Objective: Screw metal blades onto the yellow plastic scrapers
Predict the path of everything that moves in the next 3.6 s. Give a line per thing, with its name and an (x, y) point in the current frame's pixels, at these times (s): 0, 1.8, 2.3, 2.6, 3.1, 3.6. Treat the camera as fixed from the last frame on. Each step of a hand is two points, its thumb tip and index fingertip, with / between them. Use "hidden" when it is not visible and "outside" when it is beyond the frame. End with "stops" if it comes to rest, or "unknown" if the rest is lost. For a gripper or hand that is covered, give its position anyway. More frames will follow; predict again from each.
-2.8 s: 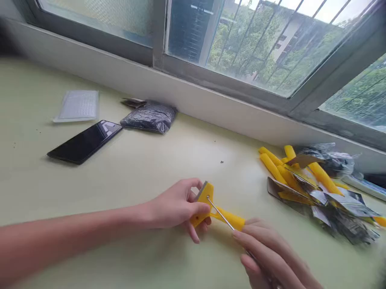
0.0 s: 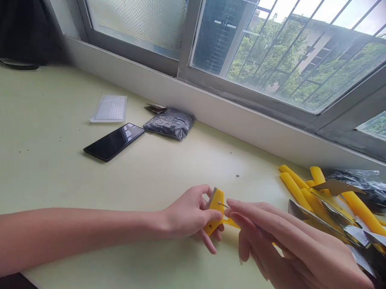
small screwdriver: (228, 208) hidden (244, 221) (227, 210) (240, 221) (239, 223)

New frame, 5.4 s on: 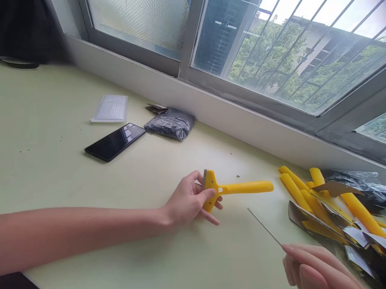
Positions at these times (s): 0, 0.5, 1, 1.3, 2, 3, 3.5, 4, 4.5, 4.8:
yellow plastic scraper with metal blade: (226, 189) (235, 203) (239, 214) (243, 240) (243, 252) (248, 260) (247, 262) (249, 257) (244, 241) (241, 229)
small screwdriver: hidden hidden (284, 251) (272, 232) (256, 246) (263, 251) (261, 255) (280, 243) (264, 164) (248, 152)
left hand: (223, 188)/(208, 188) (230, 200)/(213, 197) (234, 210)/(213, 205) (233, 241)/(219, 233) (217, 234)/(233, 224) (220, 225)/(235, 227) (218, 222)/(237, 222) (219, 224)/(223, 236) (209, 224)/(209, 236) (210, 226)/(206, 236)

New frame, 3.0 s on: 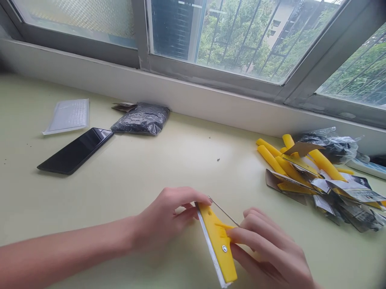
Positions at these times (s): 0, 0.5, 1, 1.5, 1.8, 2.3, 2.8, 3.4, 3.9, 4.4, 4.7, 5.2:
yellow plastic scraper with metal blade: (224, 236) (223, 238) (225, 234) (224, 219) (221, 209) (221, 208) (222, 209) stops
small screwdriver: (236, 224) (235, 228) (250, 213) (237, 142) (223, 134) (220, 136) (252, 171) (246, 217) (246, 219) (259, 207) (261, 193) (236, 169)
tiny metal nut: (209, 137) (209, 137) (209, 137) (209, 137) (209, 137) (208, 138) (216, 165) (205, 206) hidden hidden hidden hidden
left hand: (199, 211)/(212, 209) (196, 208)/(213, 203) (197, 210)/(202, 220) (191, 212)/(191, 224) (192, 213)/(189, 224) (192, 212)/(189, 225) (194, 209)/(194, 220) (195, 207)/(204, 206) (196, 209)/(200, 215) (194, 210)/(198, 218) (196, 210)/(196, 219) (197, 211)/(205, 212)
right hand: (239, 235)/(230, 241) (236, 238)/(229, 246) (246, 218)/(238, 210) (232, 137)/(230, 141) (220, 129)/(216, 135) (217, 131)/(214, 137) (256, 167)/(247, 167) (260, 216)/(246, 219) (257, 218)/(246, 221) (268, 204)/(258, 205) (263, 193)/(261, 189) (235, 169)/(235, 172)

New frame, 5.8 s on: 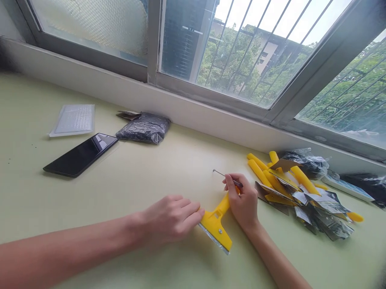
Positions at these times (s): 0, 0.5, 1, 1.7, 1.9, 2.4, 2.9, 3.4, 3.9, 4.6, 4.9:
yellow plastic scraper with metal blade: (218, 214) (219, 213) (215, 196) (218, 219) (219, 219) (220, 214) (205, 181) (205, 184) stops
small screwdriver: (229, 179) (229, 179) (240, 180) (226, 187) (227, 189) (232, 188) (231, 195) (221, 199) (221, 199) (219, 202) (223, 202)
small metal screw: (213, 171) (213, 171) (213, 171) (203, 179) (206, 181) (210, 178) (198, 179) (190, 186) stops
left hand: (196, 216)/(202, 216) (195, 217)/(202, 217) (194, 201)/(197, 204) (197, 218)/(199, 222) (196, 218)/(198, 223) (196, 216)/(200, 220) (196, 187)/(193, 191) (194, 194)/(196, 194) stops
right hand: (227, 178)/(227, 181) (228, 177)/(227, 180) (238, 181)/(237, 181) (225, 189)/(224, 190) (226, 191)/(225, 193) (232, 190)/(231, 190) (236, 196)/(232, 195) (223, 200)/(219, 203) (223, 201)/(219, 204) (220, 202)/(216, 206) (224, 204)/(220, 206)

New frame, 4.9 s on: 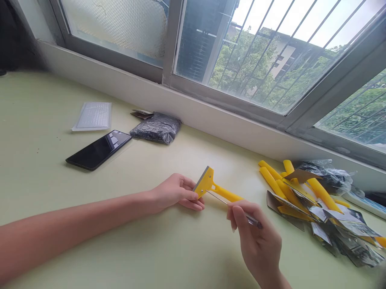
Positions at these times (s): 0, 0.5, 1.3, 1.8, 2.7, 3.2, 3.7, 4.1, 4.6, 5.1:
yellow plastic scraper with metal blade: (217, 189) (218, 191) (207, 186) (219, 192) (214, 187) (215, 188) (215, 189) (214, 187) (216, 189) (206, 165)
small screwdriver: (235, 209) (229, 213) (214, 190) (220, 184) (216, 192) (215, 192) (213, 192) (214, 196) (215, 196) (209, 184)
left hand: (205, 198)/(206, 198) (207, 199)/(207, 198) (205, 199)/(203, 196) (200, 200)/(199, 197) (195, 194)/(196, 189) (195, 196)/(194, 190) (195, 195)/(193, 188) (199, 195)/(194, 188) (199, 195)/(194, 188) (190, 175)/(192, 172)
right hand: (236, 211)/(231, 212) (230, 216)/(224, 217) (227, 191)/(208, 183) (224, 174)/(212, 170) (222, 183)/(223, 187) (213, 182)/(217, 180) (212, 186)/(208, 182) (223, 189)/(212, 182) (209, 180)/(212, 188) (209, 183)/(211, 192)

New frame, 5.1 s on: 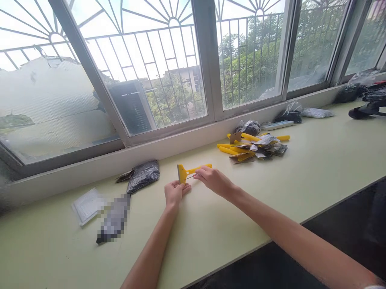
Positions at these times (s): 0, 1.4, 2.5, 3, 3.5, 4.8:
yellow plastic scraper with metal blade: (191, 171) (184, 164) (191, 172) stops
small screwdriver: (195, 177) (195, 180) (210, 175) stops
black smartphone: (113, 219) (113, 219) (113, 219) (122, 209) (127, 196) (123, 195)
left hand: (186, 184)/(186, 181) (180, 177)/(181, 176) (139, 189)/(127, 188) (128, 204)/(114, 203) (133, 200)/(128, 190) (132, 197)/(117, 186)
right hand: (194, 176)/(199, 180) (197, 178)/(200, 182) (211, 172)/(216, 180) (208, 174)/(214, 182) stops

